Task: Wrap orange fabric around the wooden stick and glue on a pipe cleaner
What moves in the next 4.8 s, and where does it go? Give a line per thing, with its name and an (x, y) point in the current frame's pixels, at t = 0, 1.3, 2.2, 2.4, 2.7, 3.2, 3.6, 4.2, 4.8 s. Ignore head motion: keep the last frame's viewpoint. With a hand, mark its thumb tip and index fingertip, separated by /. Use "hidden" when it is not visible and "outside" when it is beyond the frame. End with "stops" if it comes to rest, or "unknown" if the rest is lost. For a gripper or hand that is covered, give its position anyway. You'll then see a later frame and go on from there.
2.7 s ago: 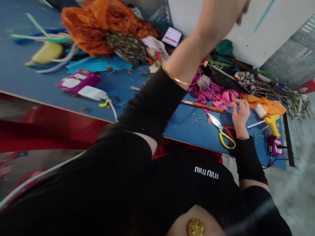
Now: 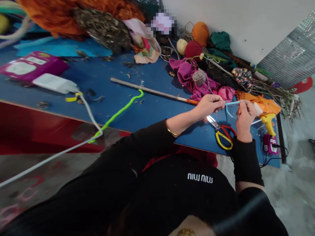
long light blue pipe cleaner: (231, 104) (232, 78) (237, 98) (237, 100) (237, 104) (234, 99) (223, 103) (226, 114) (213, 97)
left hand: (225, 102)/(222, 108) (215, 86)/(213, 88) (224, 112)/(221, 115) (221, 111)/(220, 115) (223, 108)/(220, 113) (219, 105)/(217, 109) (218, 105)/(215, 110) (213, 90)/(215, 92) (202, 79)/(205, 75)
right hand: (242, 98)/(239, 107) (243, 100)/(238, 102) (239, 100)/(236, 101) (241, 100)/(241, 98) (253, 97)/(248, 106) (250, 98)/(244, 98) (224, 105)/(226, 98) (237, 102)/(234, 102) (249, 109)/(243, 110)

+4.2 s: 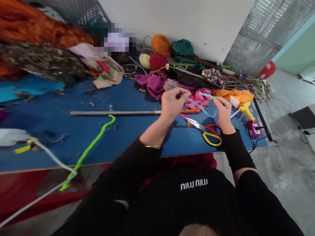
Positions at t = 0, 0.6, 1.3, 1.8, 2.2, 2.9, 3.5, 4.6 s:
long light blue pipe cleaner: (207, 113) (189, 101) (178, 104) (193, 113) (191, 114) (200, 115) (181, 112) (180, 106)
red and yellow handled scissors: (204, 128) (204, 128) (204, 128) (204, 128) (205, 129) (215, 134) (218, 134) (207, 131)
left hand: (187, 94)/(189, 95) (173, 87)/(175, 82) (200, 116)/(202, 109) (189, 117)/(190, 119) (187, 117)/(189, 117) (196, 117)/(199, 118) (203, 120)/(207, 121) (181, 108)/(182, 105)
right hand: (213, 99)/(210, 100) (224, 103)/(221, 105) (213, 111)/(210, 115) (211, 132)/(209, 122) (214, 136)/(208, 123) (208, 147)/(212, 130) (215, 142)/(214, 129) (220, 111)/(222, 109)

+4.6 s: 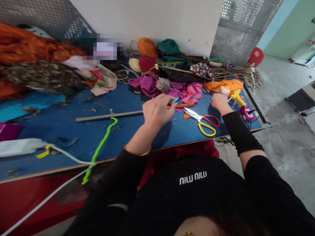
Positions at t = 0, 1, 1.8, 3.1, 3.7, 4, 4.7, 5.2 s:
long light blue pipe cleaner: (174, 101) (169, 103) (155, 98) hidden hidden (165, 104) (161, 101) (160, 101)
wooden stick with orange fabric wrapped end: (136, 113) (133, 113) (177, 111) (158, 114) (156, 115) (154, 116) (150, 115) (147, 109)
yellow hot glue gun: (237, 96) (237, 96) (237, 96) (237, 96) (237, 96) (236, 94) (235, 99) (209, 110)
left hand: (175, 102)/(175, 100) (172, 104)/(172, 102) (181, 109)/(178, 108) (195, 116)/(194, 114) (191, 111)/(192, 109) (189, 114)/(191, 109) (190, 108)/(190, 108) (189, 107)/(190, 109)
right hand: (213, 102)/(215, 100) (208, 105)/(205, 101) (214, 105)/(206, 96) (200, 117)/(199, 108) (228, 104)/(227, 99) (239, 103)/(240, 97) (229, 105)/(232, 104) (205, 116)/(212, 117)

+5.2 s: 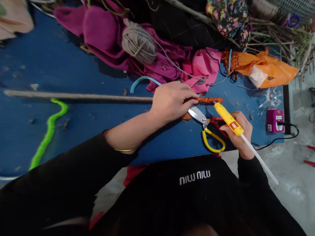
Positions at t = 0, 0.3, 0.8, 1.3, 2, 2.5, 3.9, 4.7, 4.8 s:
wooden stick with orange fabric wrapped end: (116, 99) (118, 100) (119, 100) (120, 100) (122, 100) (123, 100) (127, 101) stops
yellow hot glue gun: (229, 119) (226, 118) (224, 117) (223, 117) (225, 118) (227, 118) (232, 117) (236, 118) (235, 117)
right hand: (220, 125)/(227, 123) (217, 124)/(225, 123) (215, 122)/(223, 122) (214, 122)/(224, 122) (218, 120)/(226, 123) (218, 120)/(228, 123) (224, 119)/(233, 125) (228, 119)/(236, 124) (228, 118)/(235, 124)

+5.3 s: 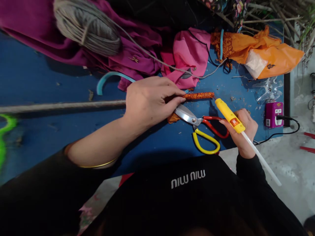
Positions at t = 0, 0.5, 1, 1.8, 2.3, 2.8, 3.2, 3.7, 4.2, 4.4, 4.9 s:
long light blue pipe cleaner: (116, 73) (118, 74) (120, 76) (111, 70) (190, 112) (227, 141) (281, 153) (213, 92) (213, 94) (210, 94) (209, 95)
wooden stick with orange fabric wrapped end: (98, 105) (100, 105) (100, 106) (93, 100) (53, 152) (53, 152) (53, 152) (80, 111) (51, 123) (27, 139) (25, 138)
yellow hot glue gun: (230, 116) (231, 114) (275, 94) (273, 90) stops
left hand: (183, 93)/(186, 99) (185, 93)/(184, 96) (186, 92)/(185, 94) (187, 89)/(188, 88) (179, 99)/(186, 82) (208, 142)/(211, 140) (196, 116)/(202, 111) (190, 92)/(192, 89) (192, 96)/(196, 90) (191, 96)/(196, 93) (192, 95)/(196, 94)
right hand: (220, 117)/(231, 122) (223, 115)/(233, 120) (263, 100)/(276, 98) (248, 106)/(251, 96) (202, 124)/(198, 121) (218, 147)/(215, 140) outside/(314, 143) (219, 90)/(217, 80) (219, 97)/(222, 92) (215, 98)/(220, 95) (214, 98)/(215, 96)

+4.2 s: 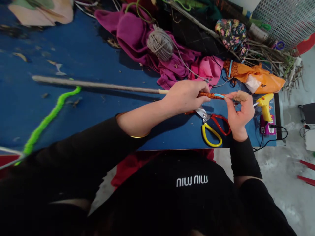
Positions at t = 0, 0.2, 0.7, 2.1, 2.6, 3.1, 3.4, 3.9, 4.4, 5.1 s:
long light blue pipe cleaner: (221, 96) (218, 97) (217, 98) (218, 98) (219, 98) (220, 98) (220, 99) (224, 102) (218, 102) (216, 105)
wooden stick with orange fabric wrapped end: (129, 88) (129, 89) (128, 88) (130, 86) (132, 87) (135, 87) (136, 86) (133, 89) (122, 84) (132, 83)
left hand: (204, 98)/(207, 95) (203, 98)/(207, 97) (204, 97)/(207, 97) (204, 96)/(205, 96) (203, 96)/(205, 95) (203, 96)/(204, 96) (205, 97)/(204, 96) (207, 99)/(208, 98) (208, 101)/(209, 98) (205, 102)/(206, 103)
right hand: (225, 99)/(228, 97) (222, 99)/(226, 98) (222, 99)/(222, 99) (224, 101)/(223, 98) (225, 100)/(226, 96) (226, 100)/(228, 94) (225, 99)/(228, 92) (215, 100)/(222, 90) unknown

